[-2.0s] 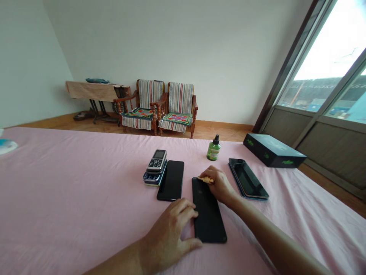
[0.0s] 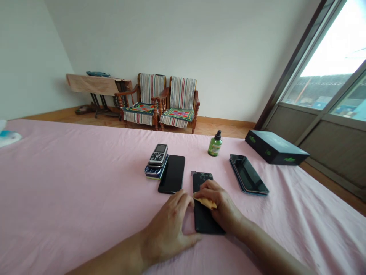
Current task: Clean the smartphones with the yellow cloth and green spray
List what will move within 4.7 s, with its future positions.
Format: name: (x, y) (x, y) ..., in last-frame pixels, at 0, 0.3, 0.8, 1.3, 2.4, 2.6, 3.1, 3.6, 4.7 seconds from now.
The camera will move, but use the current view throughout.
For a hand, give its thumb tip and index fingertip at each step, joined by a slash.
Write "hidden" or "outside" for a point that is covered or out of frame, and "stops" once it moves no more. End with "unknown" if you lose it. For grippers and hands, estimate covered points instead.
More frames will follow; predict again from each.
yellow cloth: (206, 202) (210, 221) (222, 238) (218, 236) (229, 214) (222, 213) (219, 218) (253, 191) (219, 201)
large dark smartphone with two round lenses: (206, 202) (205, 202) (207, 202) (206, 201) (207, 200) (210, 197) (201, 190) (215, 196) (209, 196)
left hand: (198, 241)/(196, 214) (198, 243)/(201, 199) (202, 245)/(203, 206) (203, 245)/(204, 207) (200, 223)/(200, 212) (201, 219)/(200, 202) (194, 196)/(188, 209) (188, 201)/(198, 195) (187, 198)/(196, 195)
right hand: (211, 205)/(192, 201) (209, 220)/(194, 221) (218, 237)/(204, 247) (215, 237)/(206, 250) (217, 217)/(215, 216) (209, 212)/(209, 212) (205, 226)/(203, 222) (242, 185)/(238, 186) (222, 198)/(207, 186)

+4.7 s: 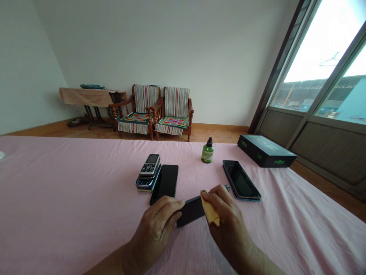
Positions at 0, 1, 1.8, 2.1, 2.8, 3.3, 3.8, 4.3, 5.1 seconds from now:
yellow cloth: (210, 211) (231, 191) (216, 202) (231, 191) (222, 195) (227, 192) (218, 197) (213, 199) (218, 197)
left hand: (178, 211)/(187, 206) (176, 206)/(184, 198) (176, 205)/(184, 197) (176, 205)/(184, 197) (176, 204)/(185, 198) (176, 204)/(184, 196) (176, 204)/(184, 197) (177, 204)/(185, 197) (177, 207)/(186, 200)
right hand: (214, 208)/(199, 196) (229, 189)/(224, 183) (221, 201)/(209, 189) (227, 188)/(224, 183) (221, 193)/(212, 186) (223, 188)/(219, 185) (218, 194)/(209, 187) (216, 200)/(203, 187) (220, 199)/(208, 186)

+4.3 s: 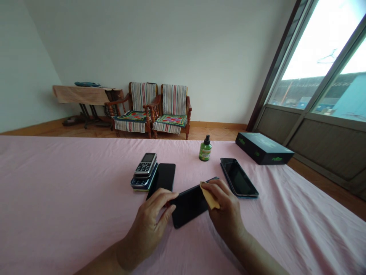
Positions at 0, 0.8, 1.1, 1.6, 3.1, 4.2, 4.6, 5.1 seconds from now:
yellow cloth: (210, 198) (215, 196) (191, 223) (206, 210) (223, 193) (222, 197) (229, 192) (251, 200)
large dark smartphone with two round lenses: (196, 202) (197, 203) (199, 201) (199, 204) (194, 201) (195, 201) (196, 198) (207, 202)
left hand: (172, 204)/(180, 197) (173, 207)/(181, 200) (175, 210)/(180, 202) (175, 211)/(182, 203) (168, 207)/(180, 197) (169, 209)/(181, 199) (168, 208)/(178, 198) (178, 215)/(187, 211)
right hand: (213, 199)/(199, 186) (217, 198)/(204, 185) (192, 215)/(178, 206) (214, 209)/(197, 192) (219, 185)/(215, 191) (218, 193)/(224, 205) (221, 184)/(222, 189) (236, 193)/(232, 202)

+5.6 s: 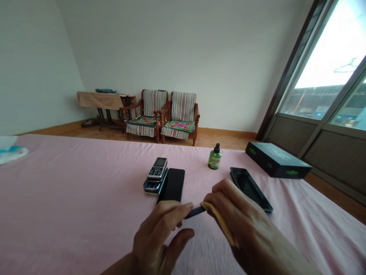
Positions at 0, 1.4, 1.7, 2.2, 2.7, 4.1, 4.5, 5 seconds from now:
yellow cloth: (221, 222) (203, 239) (201, 237) (229, 211) (229, 211) (217, 216) (225, 211) (228, 208)
large dark smartphone with two round lenses: (198, 210) (213, 210) (213, 210) (202, 207) (202, 208) (203, 208) (212, 206) (217, 203)
smaller black smartphone: (172, 187) (172, 187) (172, 187) (172, 187) (172, 187) (172, 187) (174, 190) (180, 190)
left hand: (187, 225)/(191, 207) (193, 222)/(195, 222) (190, 219)/(193, 225) (185, 214)/(185, 217) (181, 214)/(185, 208) (175, 203)/(176, 204) (182, 210)/(175, 192) (182, 203)/(180, 186)
right hand: (219, 209)/(205, 222) (206, 228)/(188, 215) (206, 228)/(189, 215) (234, 212)/(218, 196) (229, 207)/(221, 194) (224, 213)/(208, 206) (231, 211)/(217, 206) (236, 209)/(221, 204)

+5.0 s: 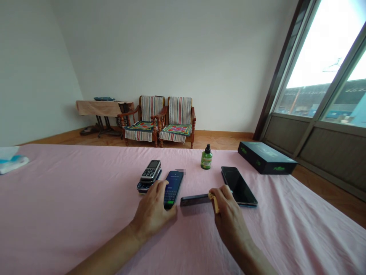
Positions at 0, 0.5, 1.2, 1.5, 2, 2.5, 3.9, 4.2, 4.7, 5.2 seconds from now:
yellow cloth: (214, 202) (217, 201) (208, 207) (220, 199) (206, 203) (198, 210) (166, 220) (188, 213) (222, 198) (219, 205)
large dark smartphone with two round lenses: (205, 199) (207, 198) (194, 204) (192, 202) (191, 203) (191, 205) (193, 202) stops
left hand: (173, 201)/(171, 185) (171, 188)/(170, 181) (175, 206)/(179, 201) (171, 202)/(175, 200) (172, 206)/(177, 203) (175, 208)/(180, 206) (173, 206)/(173, 212) (176, 207)/(177, 208) (175, 206)/(175, 208) (171, 203)/(172, 206)
right hand: (221, 203)/(208, 199) (222, 200)/(211, 198) (209, 203)/(199, 203) (217, 194)/(216, 195) (209, 202)/(198, 195) (204, 209)/(190, 200) (170, 213)/(161, 206) (196, 209)/(183, 197) (220, 194)/(214, 185) (213, 194)/(216, 202)

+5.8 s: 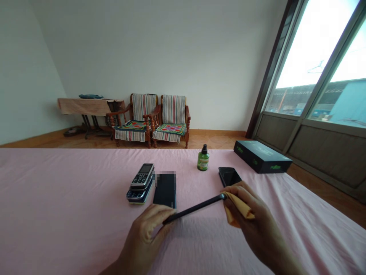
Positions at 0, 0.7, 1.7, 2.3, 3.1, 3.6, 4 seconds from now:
yellow cloth: (237, 209) (213, 246) (216, 217) (217, 217) (192, 202) (198, 232) (194, 201)
large dark smartphone with two round lenses: (193, 209) (187, 223) (201, 245) (195, 234) (198, 235) (195, 236) (199, 235)
left hand: (175, 222)/(180, 214) (177, 237)/(185, 222) unknown
right hand: (227, 199)/(222, 200) (206, 243)/(196, 220) (202, 219)/(200, 222) (211, 213)/(207, 217) (199, 202)/(187, 204) (205, 235)/(188, 230) (199, 204)/(188, 204)

